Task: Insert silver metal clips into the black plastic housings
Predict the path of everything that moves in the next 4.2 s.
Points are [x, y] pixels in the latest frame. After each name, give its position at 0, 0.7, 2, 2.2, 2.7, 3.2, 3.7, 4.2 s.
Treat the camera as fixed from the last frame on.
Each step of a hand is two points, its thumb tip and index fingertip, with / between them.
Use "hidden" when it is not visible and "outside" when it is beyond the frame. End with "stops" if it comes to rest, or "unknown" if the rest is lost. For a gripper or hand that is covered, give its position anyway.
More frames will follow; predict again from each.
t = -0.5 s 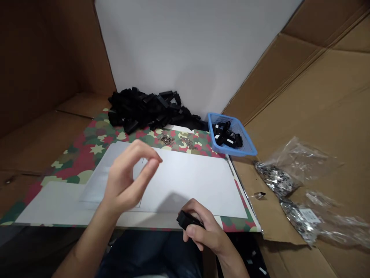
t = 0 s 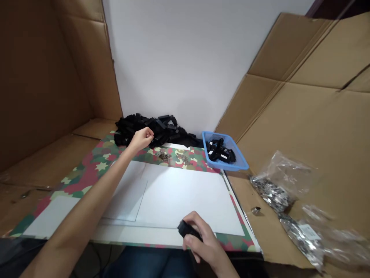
black plastic housing: [188, 231] [196, 198] [190, 197] [190, 197] [190, 197] [190, 197] [190, 198] [177, 215]
left hand: [156, 134]/[154, 134] [154, 172]/[156, 168] [145, 190]/[146, 181] [145, 190]/[143, 178] [144, 191]/[142, 183] [142, 184]/[140, 184] [134, 169]/[131, 174] [164, 214]/[162, 218]
right hand: [181, 235]/[181, 227] [194, 200]/[192, 194] [187, 198]/[189, 194] [187, 199]/[188, 194] [187, 198]/[189, 193] [187, 198]/[189, 193] [187, 199]/[190, 194] [182, 206]/[174, 208]

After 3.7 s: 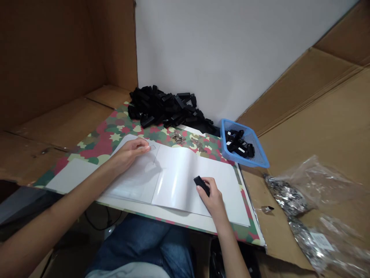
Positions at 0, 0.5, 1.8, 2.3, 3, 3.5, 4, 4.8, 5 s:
black plastic housing: [202, 185] [191, 200] [183, 204] [174, 215] hidden hidden hidden hidden hidden
black plastic housing: hidden hidden hidden hidden hidden hidden hidden [174, 134] [179, 141]
small white label: hidden [183, 196] [182, 207] [172, 218] hidden hidden hidden hidden hidden
left hand: [151, 147]/[147, 151] [182, 198]/[178, 201] [185, 211]/[182, 181] [170, 193]/[172, 193] [156, 180]/[157, 179] [130, 121]/[135, 122] [150, 120]/[146, 118] [171, 126]/[181, 138] [176, 135]/[188, 147]
right hand: [200, 186]/[202, 181] [198, 193]/[187, 192] [191, 194]/[178, 198] [179, 201]/[166, 207] [226, 131]/[224, 134] [193, 141]/[195, 138] [197, 141]/[199, 137] [200, 142]/[201, 143] [201, 146]/[200, 145]

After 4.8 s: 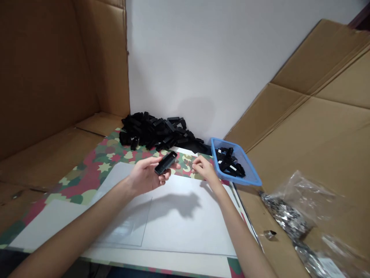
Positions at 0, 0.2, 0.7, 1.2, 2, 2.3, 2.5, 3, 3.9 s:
black plastic housing: [166, 163] [171, 171] [173, 176] [178, 183] [172, 182] [173, 184] [174, 185] [174, 188] [173, 191]
silver metal clip: hidden hidden [191, 173] [191, 175] [192, 179] [192, 180] [191, 180] [188, 182] [184, 193]
left hand: [162, 156]/[173, 167] [168, 165]/[180, 176] [170, 167]/[184, 175] [174, 185]/[179, 176] [177, 188]/[172, 179] [178, 190]/[173, 181] [177, 191]/[174, 183] [174, 191]/[174, 185] [180, 196]/[178, 196]
right hand: [193, 165]/[193, 166] [193, 170]/[192, 169] [194, 171]/[194, 170] [193, 175]/[195, 175] [195, 180]/[196, 181] [197, 180]/[194, 183] [197, 180]/[192, 184] [193, 182]/[191, 181] [183, 195]/[183, 193]

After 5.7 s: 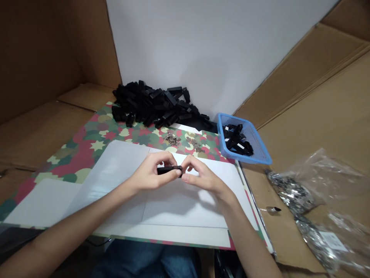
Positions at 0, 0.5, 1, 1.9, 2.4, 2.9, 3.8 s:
black plastic housing: [169, 171] [171, 171] [171, 173] [172, 172] [172, 172] [172, 172] [156, 226]
silver metal clip: [182, 170] [183, 171] [184, 172] hidden hidden [182, 183] [181, 224]
left hand: [180, 171]/[175, 175] [178, 171]/[173, 173] [177, 171]/[173, 172] [185, 173]/[189, 174] [169, 193]/[173, 203] [95, 271]/[99, 253] [155, 247]/[149, 253]
right hand: [179, 175]/[183, 174] [181, 176]/[187, 175] [183, 175]/[187, 174] [229, 216]/[203, 159] [167, 261]/[181, 178] [191, 174]/[192, 173] [188, 243]/[184, 234]

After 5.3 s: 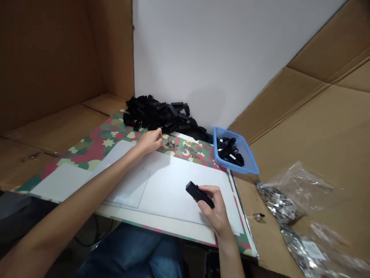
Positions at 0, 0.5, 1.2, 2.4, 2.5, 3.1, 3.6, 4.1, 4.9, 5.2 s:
black plastic housing: [199, 196] [181, 203] [176, 206] [174, 215] [173, 217] [167, 220] [166, 234] [166, 240] [171, 222] [169, 222]
silver metal clip: hidden [161, 189] [159, 188] [155, 198] [154, 199] hidden hidden hidden hidden hidden
left hand: [164, 138]/[164, 138] [162, 185]/[162, 188] [152, 187]/[159, 189] [156, 203]/[158, 198] [156, 203]/[156, 198] [147, 212]/[152, 208] [148, 226]/[154, 224] [148, 237]/[161, 230] [153, 216]/[151, 215] [154, 211]/[151, 214]
right hand: [199, 197]/[198, 188] [179, 204]/[174, 195] [174, 204]/[167, 194] [169, 212]/[162, 205] [169, 213]/[162, 206] [164, 218]/[161, 203] [157, 228]/[159, 220] [156, 236]/[163, 227] [158, 226]/[156, 209] [161, 224]/[156, 205]

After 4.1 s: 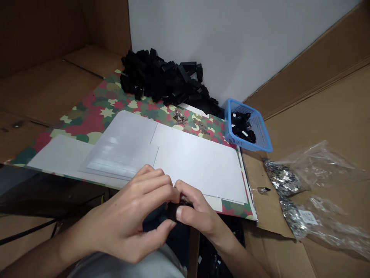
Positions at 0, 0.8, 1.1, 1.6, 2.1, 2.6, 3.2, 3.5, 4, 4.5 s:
black plastic housing: [178, 210] [180, 194] [179, 194] [185, 200] [184, 203] [185, 168] [182, 168] [182, 169] [188, 169] [181, 167]
small white label: hidden hidden hidden hidden hidden hidden hidden [155, 148] [177, 167] [179, 168]
left hand: [167, 215]/[180, 210] [169, 196]/[168, 195] [170, 189]/[167, 193] [170, 201]/[184, 189] [170, 204]/[180, 197] [151, 154]/[154, 145] [155, 152]/[152, 149] [153, 147]/[152, 148] [176, 166]/[171, 170] [179, 168]/[176, 171]
right hand: [175, 215]/[181, 206] [173, 203]/[171, 187] [175, 199]/[170, 183] [186, 205]/[176, 195] [180, 209]/[174, 200] [181, 166]/[180, 167] [178, 167]/[177, 167] [178, 168]/[177, 167] [197, 155]/[181, 160] [190, 158]/[179, 160]

